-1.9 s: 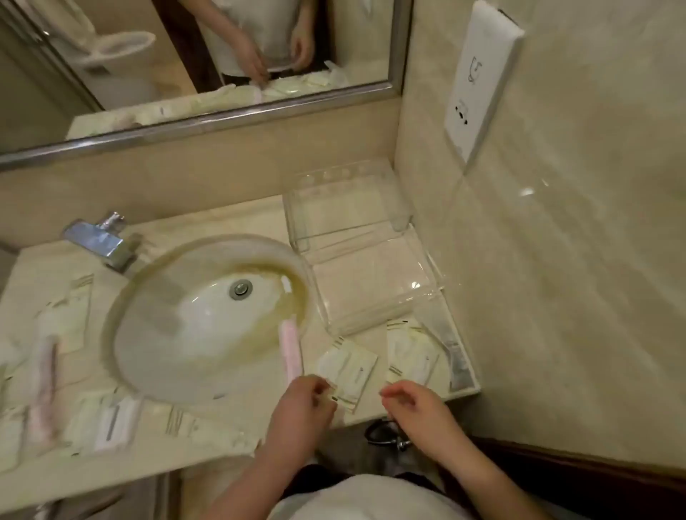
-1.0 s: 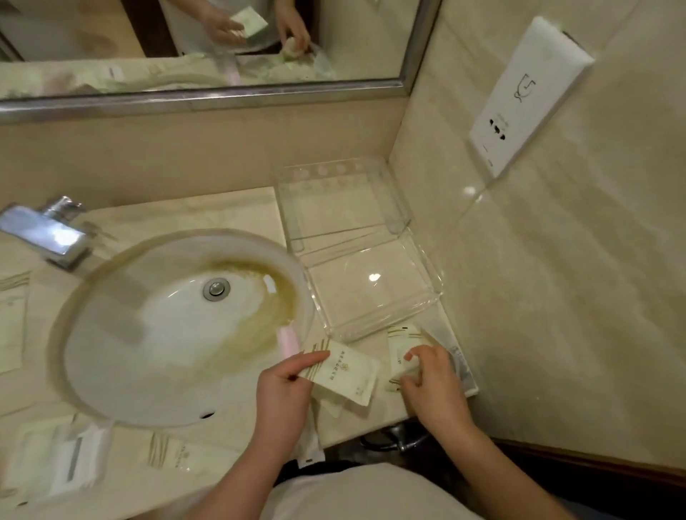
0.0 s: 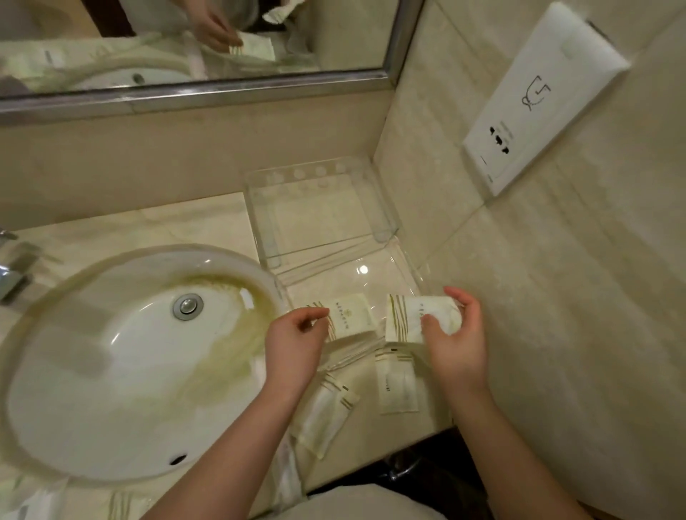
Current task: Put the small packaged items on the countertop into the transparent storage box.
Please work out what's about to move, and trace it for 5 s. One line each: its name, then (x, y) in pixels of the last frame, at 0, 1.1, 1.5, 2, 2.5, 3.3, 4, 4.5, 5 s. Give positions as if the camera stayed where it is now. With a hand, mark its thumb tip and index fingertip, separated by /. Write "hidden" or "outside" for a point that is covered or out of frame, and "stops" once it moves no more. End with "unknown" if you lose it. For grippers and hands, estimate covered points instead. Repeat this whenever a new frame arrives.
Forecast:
cream square sachet: (420, 318) (375, 305) stops
cream square sachet: (325, 415) (325, 415) (325, 415) (325, 415) (335, 409) (307, 363) (332, 278) (322, 277) (311, 284)
cream square sachet: (398, 382) (398, 382) (398, 382) (398, 382) (411, 380) (409, 342) (404, 332) (382, 266) (364, 267)
left hand: (320, 320)/(329, 309) (353, 358)/(344, 314) (350, 358)/(341, 314) (325, 413)/(306, 395) (325, 409)/(331, 407) (302, 363)/(296, 332) (322, 263)/(321, 258) (337, 310)/(335, 288) (350, 332)/(335, 293)
right hand: (429, 317)/(446, 290) (370, 315)/(373, 286) (390, 314)/(391, 298) (380, 387)/(411, 352) (406, 385)/(404, 377) (430, 353)/(413, 330) (409, 346)/(405, 347) (386, 277)/(384, 282) (367, 277)/(360, 265)

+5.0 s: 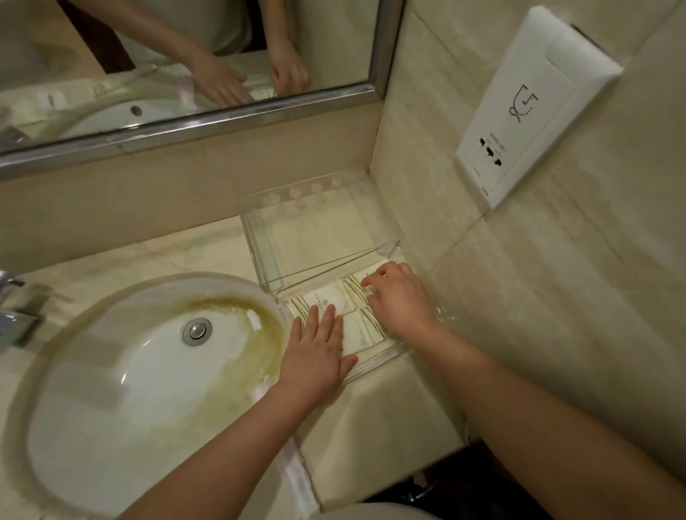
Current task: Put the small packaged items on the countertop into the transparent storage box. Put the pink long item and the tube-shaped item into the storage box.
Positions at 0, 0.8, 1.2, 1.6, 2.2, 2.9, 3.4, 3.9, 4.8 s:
long pink toothbrush packet: (295, 466) (295, 466) (283, 448) (290, 448) (297, 352) (381, 335) (371, 337) (364, 342) (364, 342)
grey tube in clear wrapper: (460, 419) (460, 419) (460, 419) (447, 445) (350, 303) (347, 309) stops
long cream packet: outside outside outside outside outside outside outside outside (153, 519)
left hand: (356, 352)/(339, 312) (296, 440)/(298, 417) (314, 480)/(275, 459) (302, 497)/(300, 510) (281, 390)/(275, 399) (349, 346)/(354, 333) (362, 383)/(348, 339) outside/(235, 519) outside
right hand: (370, 294)/(363, 282) (445, 411)/(441, 381) (448, 415)/(434, 388) (430, 422)/(445, 429) (361, 274)/(361, 298) (414, 314)/(420, 309) (396, 330)/(399, 312) (261, 484)/(265, 461) outside

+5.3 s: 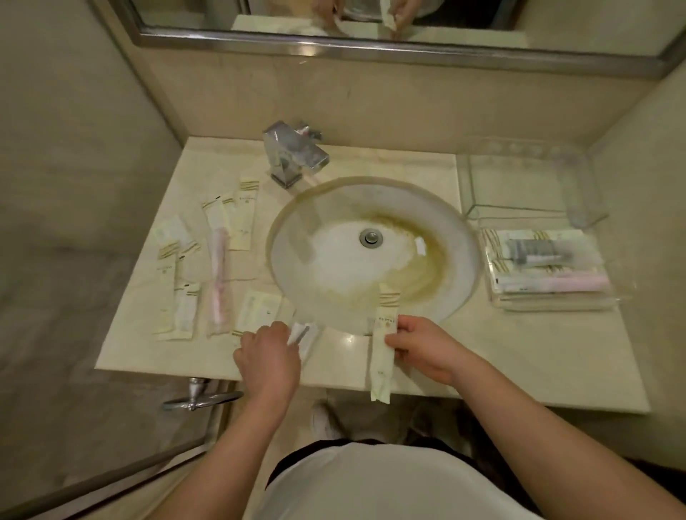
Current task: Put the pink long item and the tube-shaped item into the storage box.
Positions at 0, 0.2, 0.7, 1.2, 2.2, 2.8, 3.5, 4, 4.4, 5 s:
grey tube in clear wrapper: (539, 252) (539, 252) (539, 252) (539, 252) (539, 252) (539, 252) (537, 249) (554, 247) (551, 247) (549, 252)
long cream packet: (384, 343) (448, 329) (620, 304) (578, 230) (521, 233) (515, 234) (525, 233) stops
white packet with dark stripe: (302, 338) (363, 321) (499, 309) (503, 272) (509, 272) (515, 260) (510, 251) (518, 252) (520, 254) (511, 251)
left hand: (286, 343)/(284, 343) (344, 326)/(347, 333) (485, 307)/(479, 312) (493, 269)/(486, 272) (496, 266)/(498, 270) (502, 253)/(503, 257) (495, 239)/(494, 247) (510, 243)/(507, 238) (506, 262)/(510, 241) (540, 286)/(527, 258)
right hand: (386, 343)/(372, 330) (437, 323)/(419, 314) (593, 323)/(584, 296) (593, 240)/(575, 230) (550, 225)/(556, 223) (531, 240)/(530, 232) (544, 241)/(541, 245) (566, 237)/(565, 227) (564, 236)/(557, 238) (564, 237)/(555, 243)

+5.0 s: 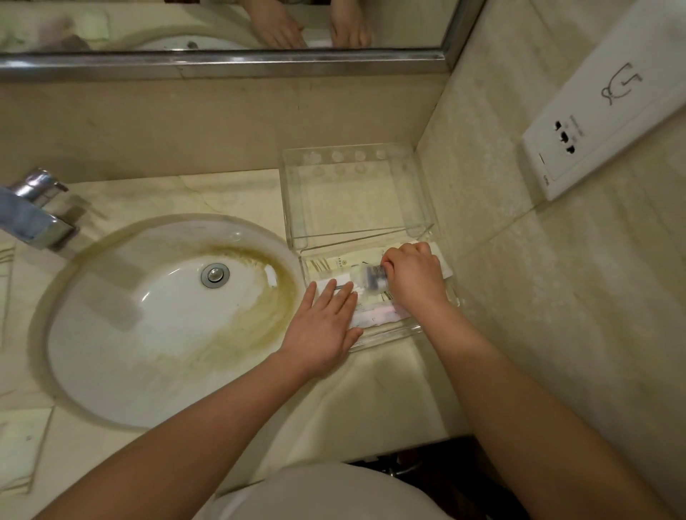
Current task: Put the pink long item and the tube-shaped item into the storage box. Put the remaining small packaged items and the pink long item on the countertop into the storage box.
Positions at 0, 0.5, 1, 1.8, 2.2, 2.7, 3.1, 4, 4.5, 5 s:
grey tube in clear wrapper: (376, 278) (390, 275) stops
long pink toothbrush packet: hidden outside outside outside outside outside outside (273, 295) (283, 280) (305, 278)
long cream packet: hidden hidden outside outside outside outside outside (398, 306) (365, 251) (360, 253)
left hand: (362, 325)/(355, 289) (358, 337)/(346, 297) (104, 405)/(95, 371) outside outside outside outside (257, 364)/(272, 349) (268, 341)/(279, 333) (281, 323)/(297, 312)
right hand: (390, 258)/(386, 263) (384, 291)/(384, 259) (161, 351)/(160, 311) outside/(1, 405) outside outside outside (376, 323)/(375, 328) (355, 262)/(351, 265) (363, 250)/(355, 270)

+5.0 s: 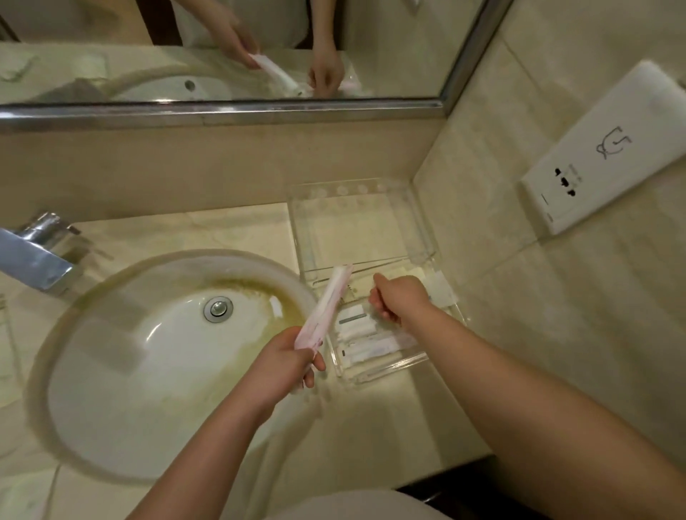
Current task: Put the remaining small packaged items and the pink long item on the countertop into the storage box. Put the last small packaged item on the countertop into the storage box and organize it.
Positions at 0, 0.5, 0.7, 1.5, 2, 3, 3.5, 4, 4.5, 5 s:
long pink toothbrush packet: (324, 311) (402, 344) (402, 365) (394, 357) (399, 329) (393, 331) stops
left hand: (307, 358)/(321, 346) (363, 365)/(363, 359) (361, 388)/(363, 377) (340, 358)/(340, 361) (344, 336)/(335, 342) (405, 375)/(389, 324) (138, 481)/(116, 435) outside outside outside
right hand: (375, 280)/(370, 300) (442, 340)/(442, 344) (447, 346)/(441, 361) (446, 351)/(446, 350) (452, 318)/(452, 317) (406, 344)/(423, 312) (198, 429)/(198, 380) outside outside/(12, 362) (1, 387)/(12, 385)

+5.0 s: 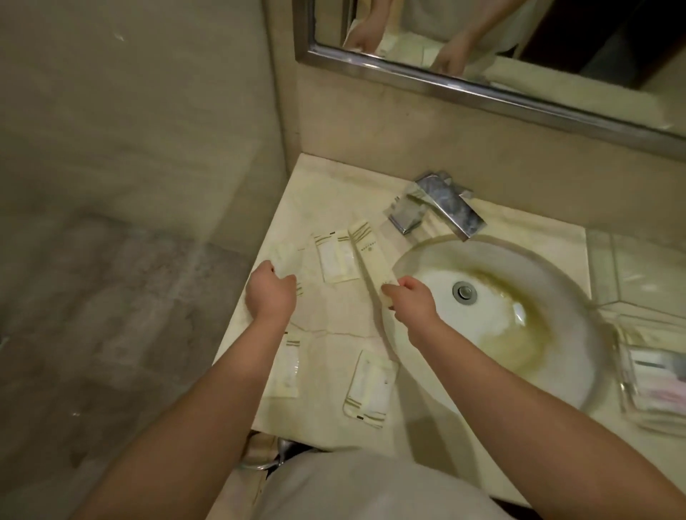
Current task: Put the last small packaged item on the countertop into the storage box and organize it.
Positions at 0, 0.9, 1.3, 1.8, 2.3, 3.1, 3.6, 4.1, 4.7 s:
long cream packet: (373, 261) (623, 374) outside (659, 335) stops
cream square sachet: (287, 268) (563, 381) (652, 391) outside outside (676, 400) outside (684, 404) (684, 404)
left hand: (290, 278)/(282, 280) (524, 379)/(568, 373) (639, 401)/(660, 393) (671, 387)/(669, 381) outside (652, 418)/(675, 426) (676, 443)/(660, 392) (678, 452)/(667, 398) (377, 379)/(371, 353)
right hand: (386, 289)/(396, 291) (658, 416)/(655, 410) outside outside outside outside (680, 413)/outside (683, 412)/(679, 388) (459, 375)/(457, 342)

